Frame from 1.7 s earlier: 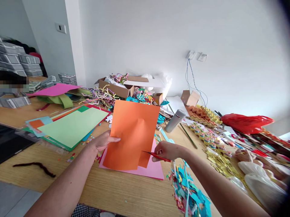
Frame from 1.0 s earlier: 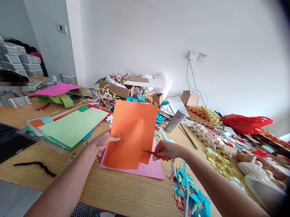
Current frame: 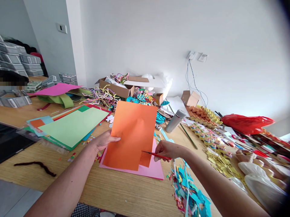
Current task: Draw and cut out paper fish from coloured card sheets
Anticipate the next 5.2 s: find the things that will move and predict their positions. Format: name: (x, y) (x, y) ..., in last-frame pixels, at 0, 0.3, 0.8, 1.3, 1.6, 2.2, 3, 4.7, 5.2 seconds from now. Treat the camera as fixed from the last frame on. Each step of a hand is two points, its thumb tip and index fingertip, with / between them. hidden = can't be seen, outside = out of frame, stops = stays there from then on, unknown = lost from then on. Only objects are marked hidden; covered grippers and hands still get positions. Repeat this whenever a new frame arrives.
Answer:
large orange card sheet: (131, 136) (131, 136) (131, 135) (129, 132) (125, 125) (104, 108) (101, 107) (105, 109) (117, 117)
red-handled scissors: (157, 156) (157, 155) (157, 155) (162, 155) (165, 153) (146, 186) (142, 180) stops
small orange card rectangle: hidden hidden (144, 157) (144, 157) (144, 157) (144, 157) (142, 153) (147, 136) hidden
left hand: (122, 140)/(125, 134) (122, 140)/(125, 134) (121, 139)/(124, 133) (121, 137)/(124, 130) (117, 132)/(119, 124) (106, 120)/(104, 112) (105, 120)/(104, 112) (107, 120)/(105, 112) (114, 125)/(114, 118)
right hand: (153, 161)/(159, 163) (154, 160)/(157, 162) (153, 161)/(158, 162) (157, 159)/(162, 161) (157, 154)/(163, 153) (144, 173)/(145, 175) (144, 160)/(146, 155) (151, 138)/(150, 129) (145, 127)/(144, 123)

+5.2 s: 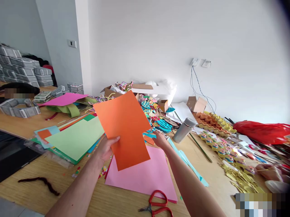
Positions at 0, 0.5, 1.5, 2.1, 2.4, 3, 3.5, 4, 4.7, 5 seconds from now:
large orange card sheet: (123, 128) (135, 137) (81, 148) (79, 135) (81, 136) (79, 136) stops
red-handled scissors: (157, 206) (157, 206) (157, 206) (157, 206) (154, 209) outside outside outside outside outside
light pink card sheet: (143, 174) (143, 174) (143, 174) (143, 174) (143, 174) (143, 174) (147, 165) (146, 159) (152, 160) (168, 151)
right hand: (152, 137)/(150, 133) (146, 139)/(144, 136) (155, 137)/(151, 137) (169, 201)/(164, 204) (160, 211)/(151, 203) outside outside outside (177, 169)/(171, 165) (200, 153)/(197, 150)

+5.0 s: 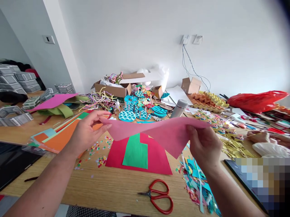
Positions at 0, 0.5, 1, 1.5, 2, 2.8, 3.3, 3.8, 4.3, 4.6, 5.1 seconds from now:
light pink card sheet: (152, 130) (142, 148) (141, 145) (139, 150) (139, 150) (139, 151) (140, 148) (135, 138) (138, 150) stops
left hand: (112, 125)/(110, 115) (115, 127)/(111, 120) (117, 134)/(114, 122) (115, 140)/(116, 129) (114, 140)/(116, 130) (113, 140)/(116, 132) (115, 134)/(117, 128) (108, 127)/(107, 123) (113, 136)/(116, 131) (113, 139)/(117, 133) (113, 139)/(117, 135)
right hand: (187, 128)/(184, 126) (164, 137)/(165, 139) (163, 137)/(165, 140) (160, 143)/(161, 143) (160, 142)/(163, 143) (160, 140)/(162, 144) (161, 136)/(163, 141) unknown

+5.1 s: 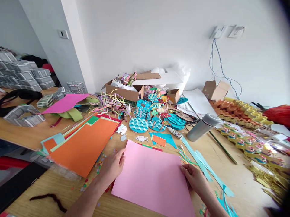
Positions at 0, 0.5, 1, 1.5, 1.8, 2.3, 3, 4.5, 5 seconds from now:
grey-blue paper fish template: (122, 130) (122, 130) (122, 130) (122, 130) (122, 130) (122, 130) (122, 130) (139, 165) (140, 168)
right hand: (180, 166)/(181, 170) (179, 167)/(181, 171) (181, 167)/(182, 172) (182, 166)/(182, 172) (182, 163)/(184, 167) (137, 138)/(136, 139) (122, 133)/(123, 133) (147, 160)/(147, 170) (161, 194)/(157, 189)

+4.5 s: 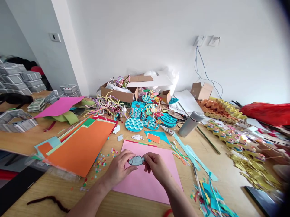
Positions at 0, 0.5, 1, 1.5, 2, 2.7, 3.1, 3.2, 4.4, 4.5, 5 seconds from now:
grey-blue paper fish template: (136, 160) (138, 164) (142, 176) (145, 177) (164, 154) (167, 148) (165, 154) stops
left hand: (137, 167)/(137, 156) (137, 168)/(139, 159) (141, 179)/(145, 168) (144, 182)/(148, 169) (148, 176)/(152, 171) (154, 164)/(158, 165) (157, 163)/(164, 156) (160, 164)/(165, 156) (165, 168)/(166, 158) stops
right hand: (144, 155)/(144, 164) (157, 182)/(153, 180) (157, 195)/(155, 190) (153, 175)/(153, 178) (170, 153)/(170, 155) (175, 148)/(172, 149) (172, 153)/(169, 155) (172, 153)/(169, 154) (172, 156)/(169, 153) stops

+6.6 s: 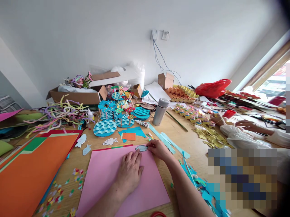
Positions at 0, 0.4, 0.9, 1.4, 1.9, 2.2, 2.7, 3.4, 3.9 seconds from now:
grey-blue paper fish template: (141, 148) (141, 148) (141, 148) (141, 148) (141, 147) (140, 146) (149, 182) (156, 198) (156, 198)
left hand: (142, 165)/(142, 154) (142, 165)/(142, 154) (142, 165)/(142, 154) (142, 165)/(142, 154) (140, 162)/(139, 150) (136, 155)/(136, 148) (140, 160)/(144, 157) (146, 206)/(155, 203) (148, 206)/(155, 204)
right hand: (150, 149)/(146, 147) (150, 149)/(146, 148) (150, 148)/(146, 148) (150, 148)/(146, 148) (150, 148)/(147, 147) (149, 147)/(148, 147) (160, 179)/(158, 178) (168, 189)/(161, 189) (171, 187)/(161, 185)

